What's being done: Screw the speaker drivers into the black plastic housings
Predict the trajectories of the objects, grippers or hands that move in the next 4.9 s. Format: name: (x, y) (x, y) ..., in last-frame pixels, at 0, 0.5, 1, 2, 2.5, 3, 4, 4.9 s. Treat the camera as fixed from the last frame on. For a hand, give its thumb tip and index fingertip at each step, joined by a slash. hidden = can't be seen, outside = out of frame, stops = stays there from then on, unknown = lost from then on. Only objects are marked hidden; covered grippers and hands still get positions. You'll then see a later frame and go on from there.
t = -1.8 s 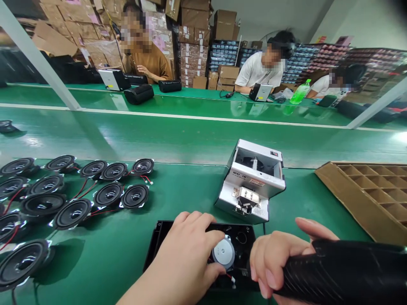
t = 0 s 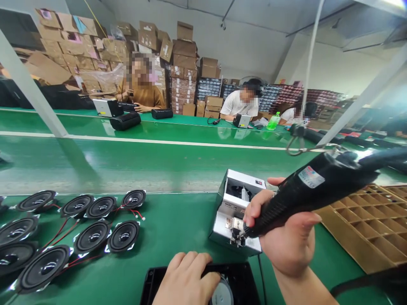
black electric screwdriver: (299, 193) (288, 192) (285, 192) (286, 194) (289, 196) (288, 198) (236, 236) (237, 233)
left hand: (212, 282)/(216, 278) (217, 290)/(217, 280) outside/(218, 281) outside/(217, 282) outside/(218, 283) outside/(207, 262) outside/(154, 266) outside/(156, 264)
right hand: (318, 211)/(269, 181) (299, 210)/(260, 181) (301, 213)/(259, 183) (300, 217)/(259, 184) (306, 223)/(259, 189) (328, 216)/(264, 179) (263, 269)/(210, 220) (253, 265)/(212, 218)

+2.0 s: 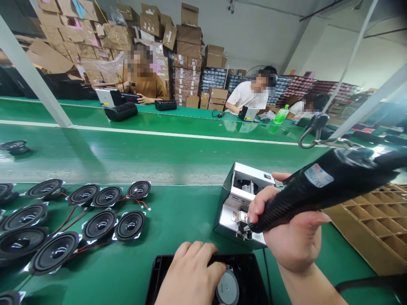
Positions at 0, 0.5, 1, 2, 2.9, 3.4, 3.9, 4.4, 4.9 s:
black electric screwdriver: (308, 188) (311, 190) (310, 193) (249, 230) (250, 227) (286, 222) (351, 208) (312, 189) (324, 209)
left hand: outside/(222, 272) outside/(222, 273) (214, 304)/(213, 253) outside/(160, 255) outside/(161, 253) (177, 293)/(191, 267) (216, 265)/(208, 269) (216, 226)/(223, 232) (197, 222)/(198, 189)
right hand: (327, 213)/(274, 177) (335, 221)/(274, 182) (363, 214)/(280, 171) (283, 267)/(219, 213) (271, 262)/(221, 211) (363, 242)/(258, 195) outside/(326, 175) (351, 211)/(278, 182) (364, 233)/(285, 184)

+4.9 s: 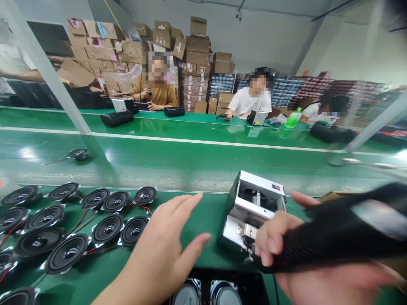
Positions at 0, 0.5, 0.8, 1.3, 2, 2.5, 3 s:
black electric screwdriver: (337, 233) (262, 249) (246, 253) (242, 254) (241, 256) (247, 242) (254, 241)
left hand: (199, 233)/(200, 199) outside/(162, 265) outside/(162, 268) outside/(163, 267) outside/(162, 268) outside/(159, 268) (215, 296)/(212, 289)
right hand: (386, 269)/(292, 199) (283, 283)/(230, 227) (272, 292)/(221, 231) (265, 293)/(217, 231) (262, 288)/(217, 230) (269, 275)/(219, 224) (280, 278)/(224, 224)

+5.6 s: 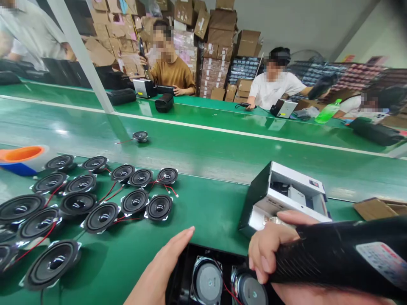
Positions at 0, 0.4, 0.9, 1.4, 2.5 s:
black electric screwdriver: (340, 256) (316, 242) (308, 242) (294, 235) (337, 289)
left hand: (198, 300)/(192, 233) outside/(189, 241) outside/(190, 239) outside/(187, 236) (199, 292)/(193, 234)
right hand: outside/(277, 215) (374, 294)/(270, 212) (357, 296)/(263, 218) (338, 287)/(247, 220) (321, 263)/(286, 239)

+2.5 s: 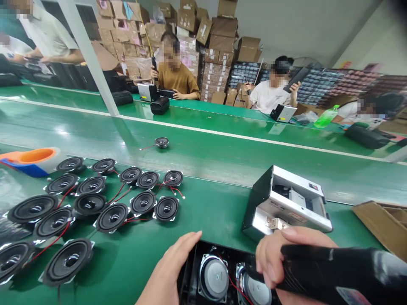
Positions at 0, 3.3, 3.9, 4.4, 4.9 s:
black electric screwdriver: (334, 274) hidden hidden (335, 242) (314, 237)

